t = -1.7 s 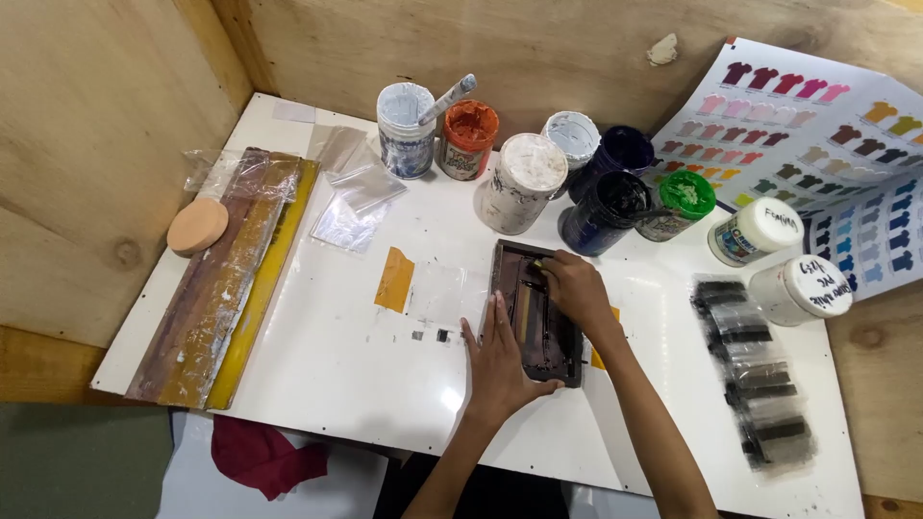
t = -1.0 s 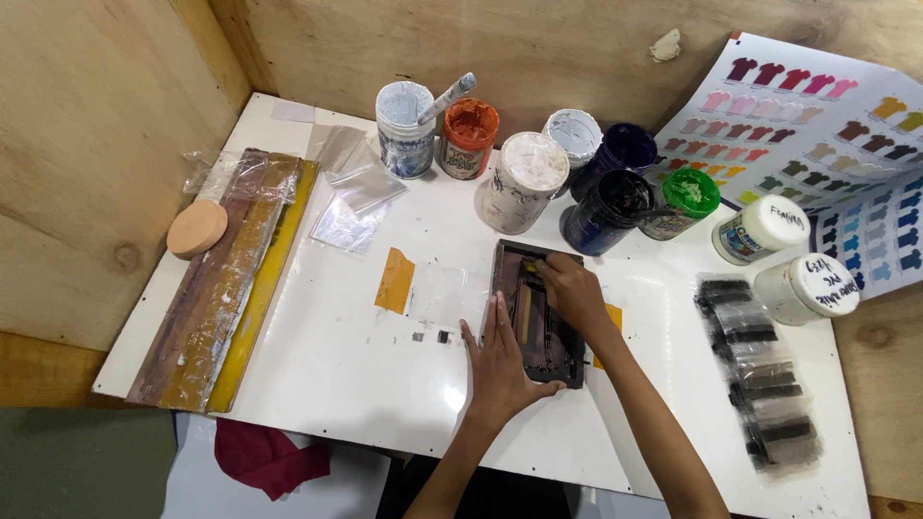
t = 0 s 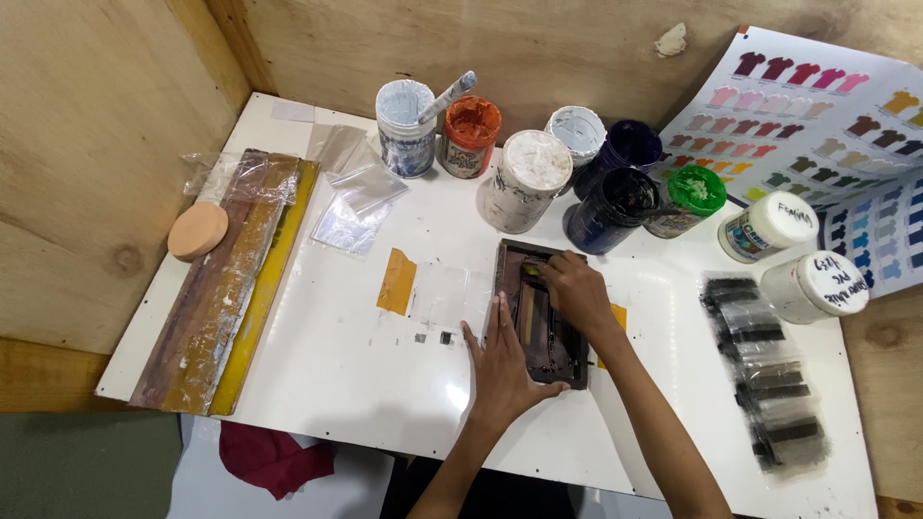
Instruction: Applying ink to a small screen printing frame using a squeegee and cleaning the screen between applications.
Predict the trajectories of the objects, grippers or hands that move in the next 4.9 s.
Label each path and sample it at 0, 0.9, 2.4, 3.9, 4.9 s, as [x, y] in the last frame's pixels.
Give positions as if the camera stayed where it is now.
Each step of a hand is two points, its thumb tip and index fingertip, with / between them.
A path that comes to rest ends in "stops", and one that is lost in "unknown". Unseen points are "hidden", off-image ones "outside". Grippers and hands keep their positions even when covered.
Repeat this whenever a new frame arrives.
small yellow squeegee: [532, 270] [532, 310] [555, 300] [538, 314] [536, 320]
right hand: [548, 272]/[541, 273] [548, 319]/[537, 316] [564, 313]/[565, 304] [550, 324]/[546, 322] [549, 326]/[547, 318]

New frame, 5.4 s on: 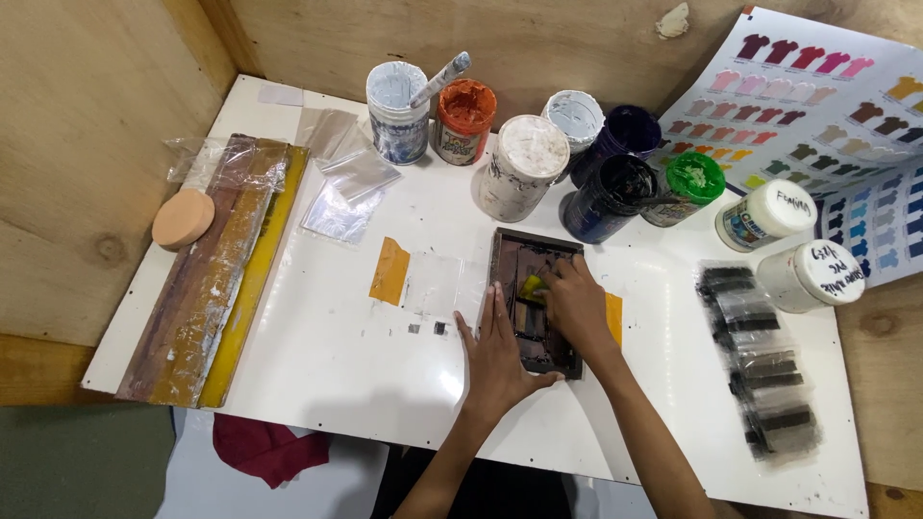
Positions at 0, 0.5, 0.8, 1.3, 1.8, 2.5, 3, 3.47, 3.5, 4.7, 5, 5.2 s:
small dark screen printing frame: [535, 303] [534, 303] [536, 304] [536, 306] [538, 304] [531, 305] [529, 302] [529, 300] [529, 300] [539, 296] [577, 299] [602, 299]
small yellow squeegee: [532, 287] [534, 268] [545, 265] [553, 258] [543, 243] stops
left hand: [561, 379]/[501, 290] [561, 378]/[500, 290] [563, 380]/[500, 292] [566, 371]/[498, 288] [569, 375]/[503, 290] [496, 301]/[482, 274] [473, 304]/[477, 284] [472, 307]/[474, 286] [472, 307]/[474, 286] [472, 307]/[472, 286] [470, 306]/[470, 285] [472, 298]/[469, 275]
right hand: [548, 290]/[544, 280] [549, 271]/[545, 263] [550, 268]/[552, 262] [557, 256]/[564, 255] [543, 243]/[554, 224] [575, 274]/[587, 274] [567, 281]/[581, 274] [572, 280]/[584, 272] [572, 280]/[584, 273] [582, 279]/[591, 272] [615, 281]/[617, 269] [636, 286]/[634, 277]

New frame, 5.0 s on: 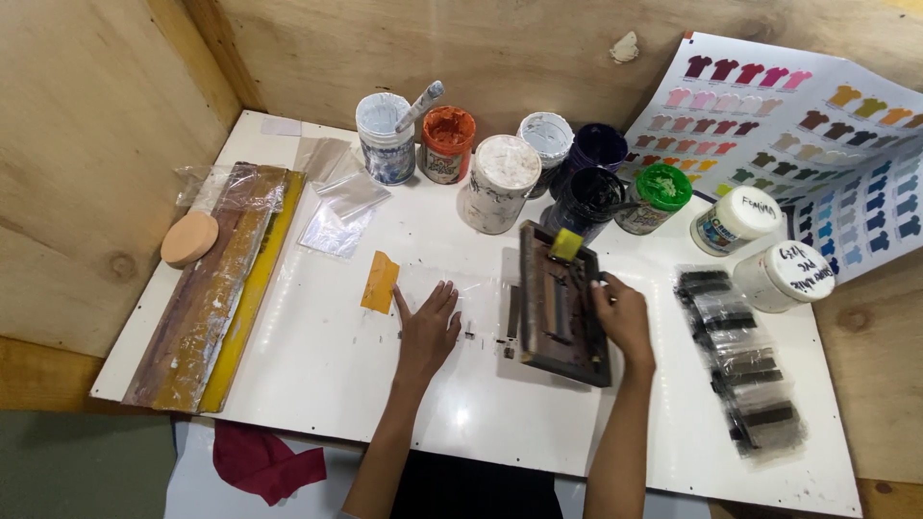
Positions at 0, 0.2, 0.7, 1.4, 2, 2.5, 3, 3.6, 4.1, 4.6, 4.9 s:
small dark screen printing frame: [562, 304] [587, 304] [508, 300] [468, 298] stops
small yellow squeegee: [565, 245] [565, 245] [565, 245] [565, 245] [565, 245] [565, 245] [565, 245] [474, 248] [477, 246] [470, 246] [466, 247]
left hand: [459, 312]/[459, 292] [460, 304]/[456, 282] [427, 329]/[434, 298] [434, 318]/[425, 292] [437, 318]/[426, 291] [440, 316]/[426, 291] [438, 318]/[421, 290] [499, 348]/[435, 271] [518, 346]/[434, 279] stops
right hand: [596, 285]/[598, 274] [618, 289]/[616, 281] [554, 276]/[558, 267] [507, 274]/[518, 264] [509, 274]/[520, 265] [507, 276]/[520, 267] [509, 260]/[521, 249] [491, 256]/[500, 236] [497, 253]/[498, 241] [489, 251]/[490, 246] [486, 256]/[489, 251]

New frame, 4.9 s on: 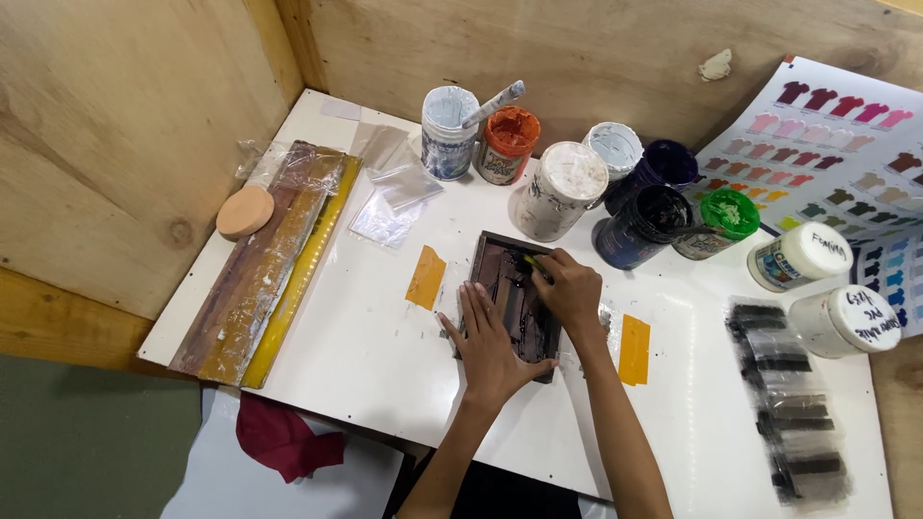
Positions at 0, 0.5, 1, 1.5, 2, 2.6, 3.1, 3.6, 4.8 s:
small yellow squeegee: [534, 261] [526, 263] [525, 260] [517, 259] [517, 267] [502, 270] [507, 293] [521, 259] [522, 288]
right hand: [533, 267]/[537, 262] [534, 269]/[530, 267] [534, 263]/[533, 261] [529, 264]/[521, 262] [528, 271]/[520, 271] [520, 274]/[507, 273] [531, 293]/[515, 295] [531, 265]/[525, 264] [533, 296]/[529, 294]

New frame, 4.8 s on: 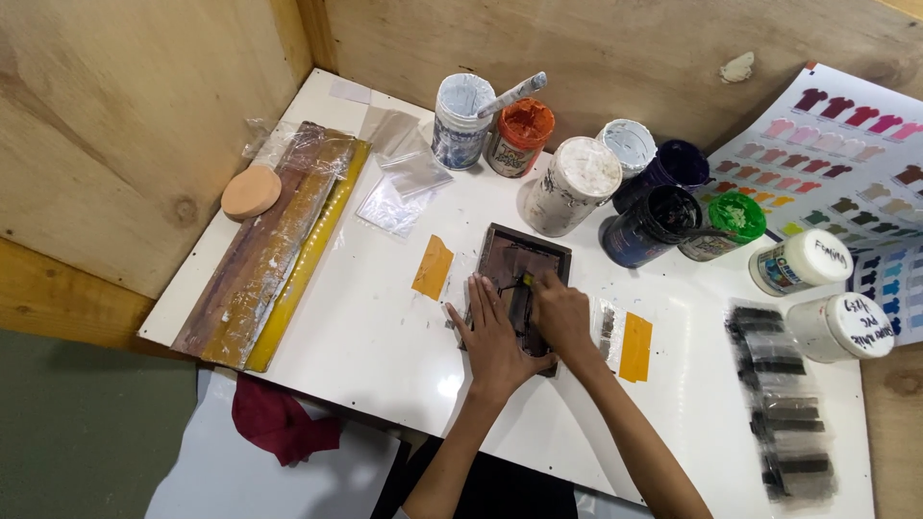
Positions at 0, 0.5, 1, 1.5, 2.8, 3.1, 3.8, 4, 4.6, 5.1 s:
small yellow squeegee: [528, 281] [538, 270] [539, 255] [520, 269] [533, 316] [518, 306] [533, 323] [526, 339] [526, 341] [530, 306]
left hand: [556, 354]/[488, 279] [555, 357]/[489, 279] [561, 353]/[487, 279] [561, 353]/[488, 279] [546, 371]/[465, 310] stops
right hand: [538, 290]/[534, 288] [545, 279]/[548, 278] [544, 264]/[546, 259] [528, 276]/[524, 272] [543, 322]/[542, 311] [531, 316]/[527, 301] [550, 324]/[540, 317] [540, 342]/[534, 337] [541, 346]/[536, 336] [542, 312]/[539, 304]

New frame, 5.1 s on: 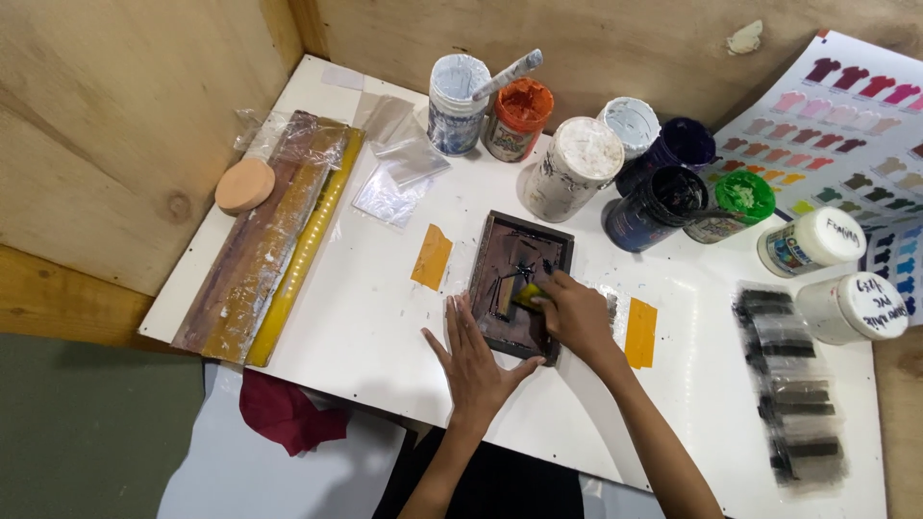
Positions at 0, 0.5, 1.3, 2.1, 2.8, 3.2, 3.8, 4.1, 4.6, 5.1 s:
small yellow squeegee: [529, 294] [512, 300] [503, 313] [516, 280] [500, 294] [517, 269] [519, 316] [524, 276] [533, 321] [530, 297]
right hand: [542, 300]/[539, 292] [525, 306]/[521, 300] [512, 315]/[513, 305] [523, 285]/[526, 277] [508, 301]/[511, 293] [524, 272]/[529, 264] [530, 319]/[529, 313] [537, 278]/[537, 272] [547, 315]/[531, 315] [544, 292]/[531, 284]

